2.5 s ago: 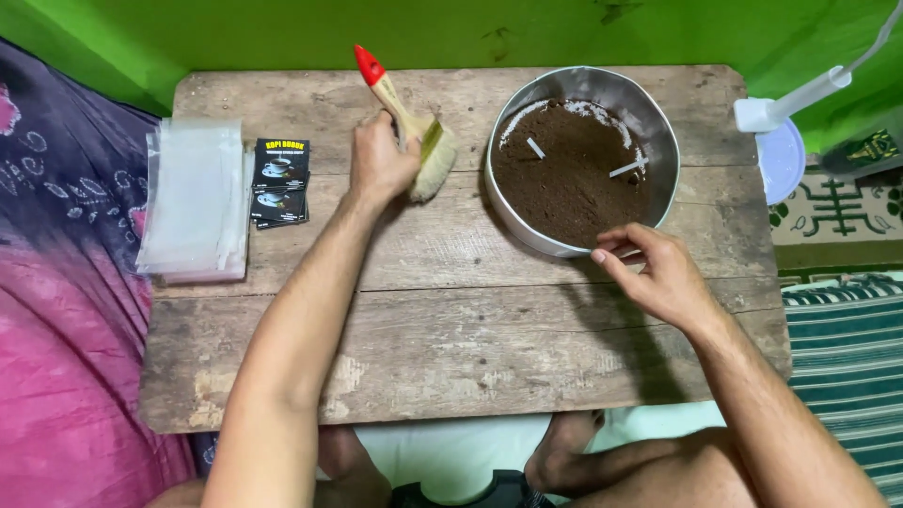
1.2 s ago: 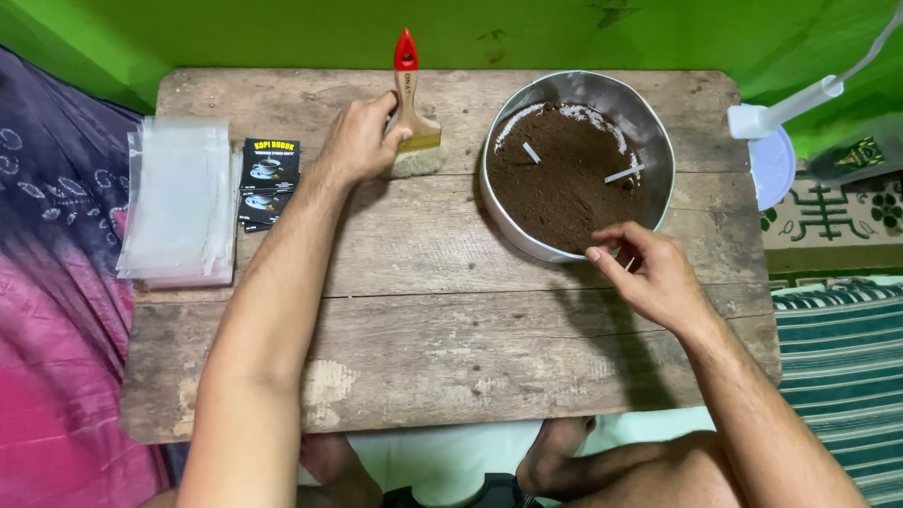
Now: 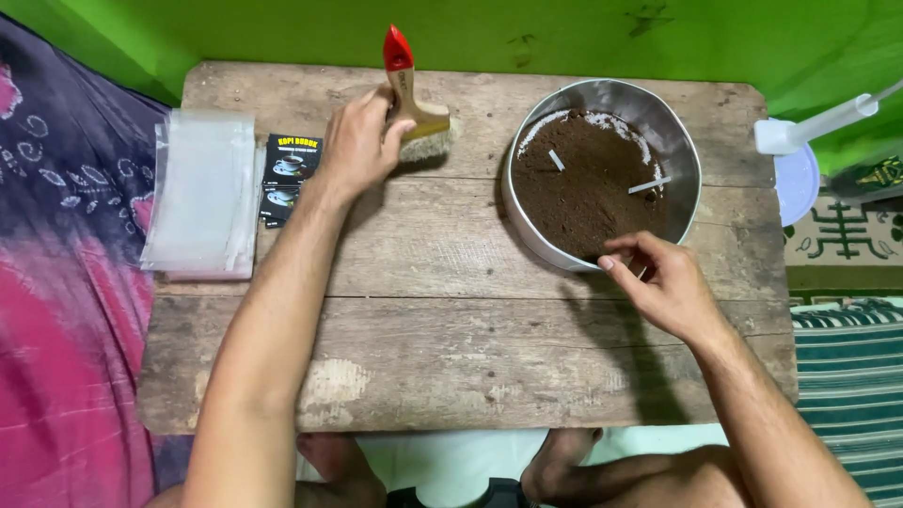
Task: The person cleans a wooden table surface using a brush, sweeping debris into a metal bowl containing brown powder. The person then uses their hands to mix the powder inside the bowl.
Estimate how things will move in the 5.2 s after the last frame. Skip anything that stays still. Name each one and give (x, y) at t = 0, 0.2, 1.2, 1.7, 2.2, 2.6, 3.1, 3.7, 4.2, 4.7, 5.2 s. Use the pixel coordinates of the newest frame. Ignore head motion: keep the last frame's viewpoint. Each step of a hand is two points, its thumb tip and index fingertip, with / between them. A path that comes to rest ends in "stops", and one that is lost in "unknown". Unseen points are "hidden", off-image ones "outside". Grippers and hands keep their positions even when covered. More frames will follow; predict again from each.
wooden paintbrush with red tip: (411, 113) (425, 137) (424, 99) (383, 116) (405, 118) (441, 128) (458, 144) (364, 51) (357, 58) stops
round metal bowl of brown powder: (601, 175) (601, 175) (601, 175) (601, 175) (601, 175) (601, 175) (601, 175) (601, 175) (601, 175) (602, 171) (559, 240)
left hand: (401, 119)/(395, 117) (412, 153)/(406, 141) (419, 113)/(417, 103) (381, 136)/(370, 124) (394, 136)/(387, 121) (432, 145)/(423, 129) (443, 160)/(441, 142) (359, 67)/(359, 30) (388, 87)/(364, 57) (505, 182)/(499, 163) (448, 257)/(440, 233)
right hand: (609, 265)/(611, 252) (616, 264)/(615, 247) (610, 264)/(613, 250) (615, 265)/(612, 247) (616, 265)/(613, 247) (613, 263)/(611, 246) (617, 257)/(615, 240) (609, 253)/(610, 240) (690, 203)/(698, 200) (671, 218)/(678, 211) (633, 276)/(639, 258)

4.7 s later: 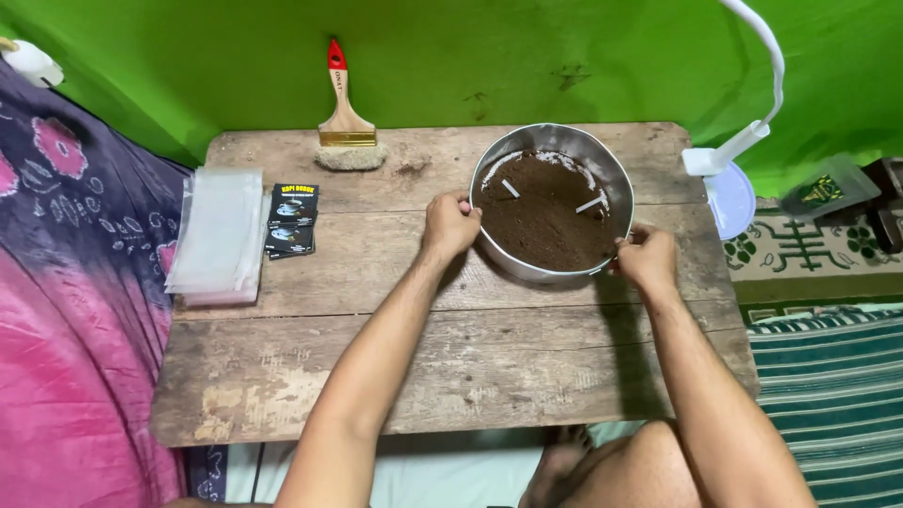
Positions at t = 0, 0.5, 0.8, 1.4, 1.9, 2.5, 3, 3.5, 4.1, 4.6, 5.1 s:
round metal bowl of brown powder: (552, 202) (512, 252) (464, 326) (459, 334) stops
small clear plastic spoon: (511, 189) (511, 189) (511, 189) (423, 312) (419, 333) (421, 327) (430, 328) (416, 322) (418, 329) (420, 314) (412, 308)
small clear plastic spoon: (590, 205) (590, 205) (590, 205) (496, 299) (495, 327) (507, 303) (497, 321) (531, 314) (540, 301) (519, 291) (439, 266)
left hand: (479, 217)/(474, 202) (428, 278)/(422, 259) (376, 358)/(366, 337) (423, 314)/(418, 310) (422, 337)/(421, 330) (416, 332)/(412, 322) (426, 337)/(427, 334) (412, 326)/(411, 321) (414, 332)/(413, 330) (415, 321)/(415, 317) (407, 316)/(408, 312)
right hand: (621, 240)/(629, 234) (589, 288)/(595, 274) (548, 345)/(560, 329) (496, 311)/(495, 303) (495, 330)/(495, 326) (521, 307)/(516, 296) (500, 326)/(495, 318) (541, 320)/(539, 317) (547, 304)/(547, 303) (527, 300)/(521, 297) (453, 268)/(444, 264)

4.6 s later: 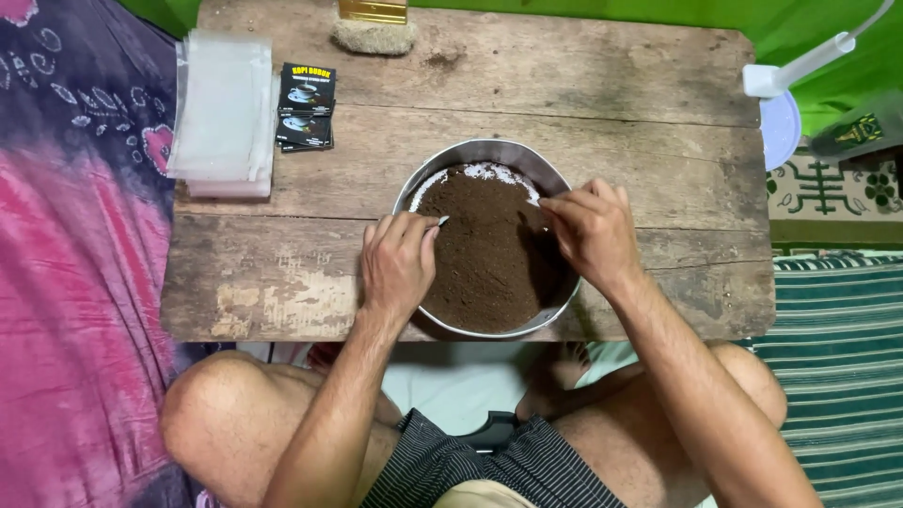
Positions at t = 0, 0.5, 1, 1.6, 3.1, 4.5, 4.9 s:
small clear plastic spoon: (440, 222) (432, 214) (433, 213) (434, 214) (458, 299) (448, 248) (455, 251)
small clear plastic spoon: (542, 205) (456, 174) (451, 173) (473, 169) (516, 266) (513, 238) (523, 251)
left hand: (433, 230)/(433, 225) (426, 223)/(428, 219) (428, 222)/(430, 218) (427, 223)/(428, 217) (454, 296)/(454, 291) (443, 253)/(444, 249) (449, 255)/(450, 251)
right hand: (552, 213)/(546, 209) (474, 176)/(465, 171) (468, 178)/(460, 175) (484, 173)/(480, 171) (533, 266)/(529, 264) (519, 243)/(514, 238) (532, 258)/(526, 253)

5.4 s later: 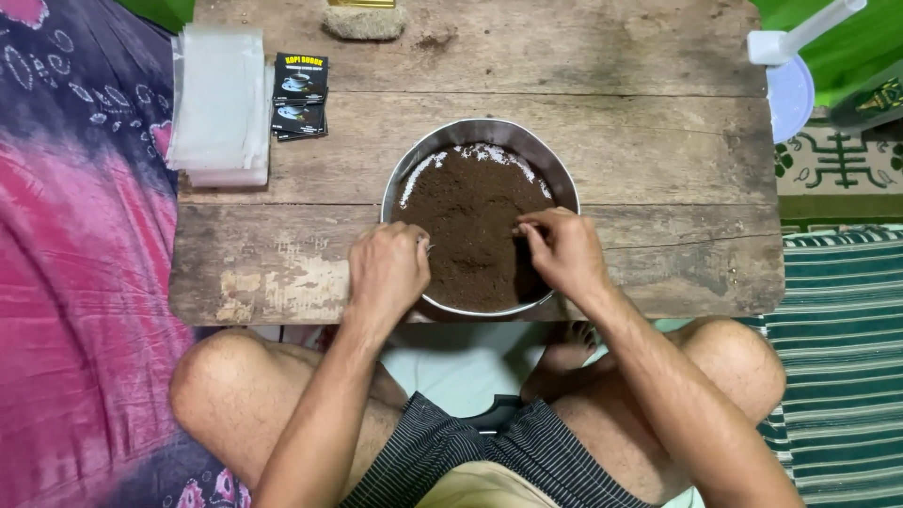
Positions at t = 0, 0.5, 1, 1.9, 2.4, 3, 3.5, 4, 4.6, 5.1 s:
small clear plastic spoon: (426, 244) (426, 220) (442, 218) (438, 224) (440, 235) (442, 234) (428, 229) (437, 220) (442, 220) (452, 231)
small clear plastic spoon: (521, 230) (523, 222) (511, 216) (516, 226) (530, 222) (546, 215) (543, 224) (514, 229) (506, 229) (513, 221)
left hand: (418, 245)/(419, 244) (420, 222)/(422, 219) (435, 221)/(438, 219) (433, 226)/(434, 223) (435, 239)/(437, 237) (431, 235)/(434, 231) (419, 230)/(422, 226) (427, 221)/(430, 217) (436, 225)/(438, 222) (452, 238)/(453, 235)
right hand: (528, 233)/(521, 225) (539, 221)/(533, 214) (526, 216)/(519, 210) (528, 228)/(521, 222) (542, 223)/(536, 215) (559, 212)/(555, 206) (548, 227)/(543, 221) (518, 233)/(514, 228) (518, 228)/(512, 222) (529, 221)/(524, 216)

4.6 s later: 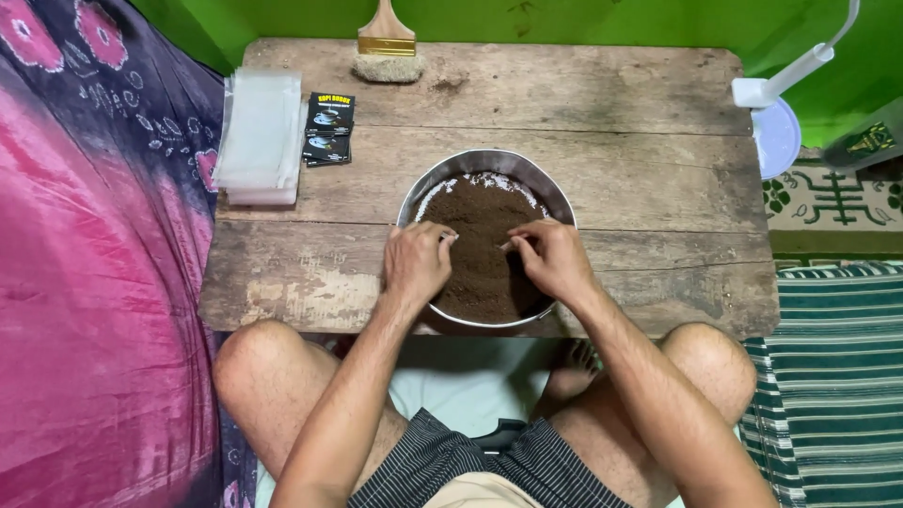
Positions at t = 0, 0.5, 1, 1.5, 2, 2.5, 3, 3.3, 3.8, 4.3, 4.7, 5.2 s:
small clear plastic spoon: (450, 237) (459, 247) (460, 255) (454, 253) (446, 255) (449, 260) (446, 264) (473, 290) (482, 269) (471, 269) (464, 298) (481, 305)
small clear plastic spoon: (509, 246) (517, 239) (551, 248) (543, 264) (528, 265) (524, 256) (525, 253) (512, 293) (503, 303) (498, 303) (501, 246) (517, 268)
left hand: (444, 241)/(447, 239) (459, 252)/(460, 250) (457, 262)/(460, 263) (447, 256)/(451, 255) (438, 257)/(441, 255) (436, 260)/(439, 257) (439, 265)/(442, 265) (469, 287)/(470, 287) (479, 267)/(477, 267) (465, 265)/(465, 264) (459, 294)/(458, 294) (476, 301)/(478, 300)
right hand: (521, 244)/(515, 239) (531, 238)/(527, 234) (561, 243)/(560, 241) (551, 274)/(552, 271) (532, 273)/(531, 276) (527, 265)/(523, 265) (532, 253)/(528, 250) (522, 297)/(526, 296) (514, 305)/(521, 305) (512, 306)/(516, 309) (510, 250)/(523, 258) (523, 273)/(530, 277)

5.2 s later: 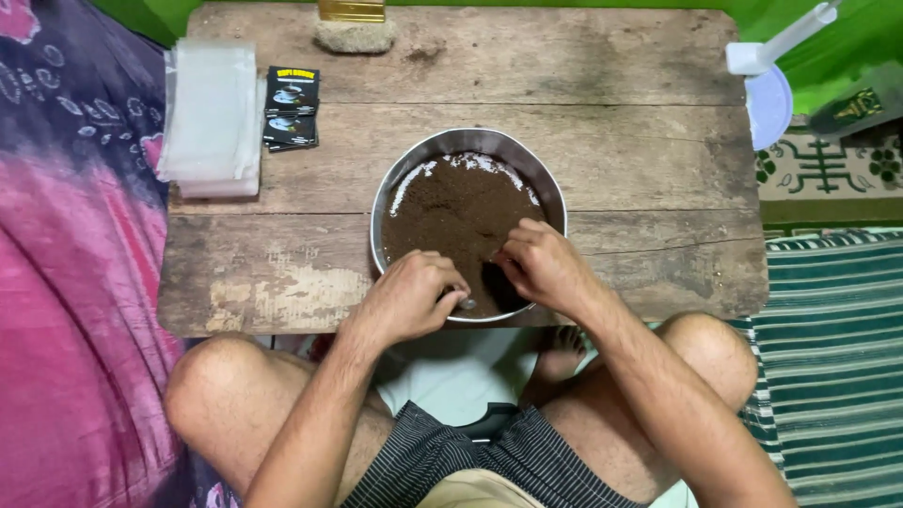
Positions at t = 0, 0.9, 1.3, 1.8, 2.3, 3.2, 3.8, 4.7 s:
small clear plastic spoon: (461, 299) (453, 262) (454, 258) (448, 250) (432, 247) (422, 236) stops
small clear plastic spoon: (498, 257) (483, 276) (476, 293) (481, 272) (510, 237) (511, 228) (513, 223) (539, 203)
left hand: (456, 295)/(458, 294) (444, 266)/(444, 262) (447, 259)/(444, 259) (440, 252)/(441, 250) (430, 254)/(432, 255) (416, 238)/(418, 237) stops
right hand: (505, 262)/(513, 266) (495, 271)/(501, 273) (489, 287)/(497, 290) (496, 268)/(501, 268) (514, 244)/(512, 237) (520, 229)/(516, 212) (516, 229)/(512, 220) (550, 204)/(545, 199)

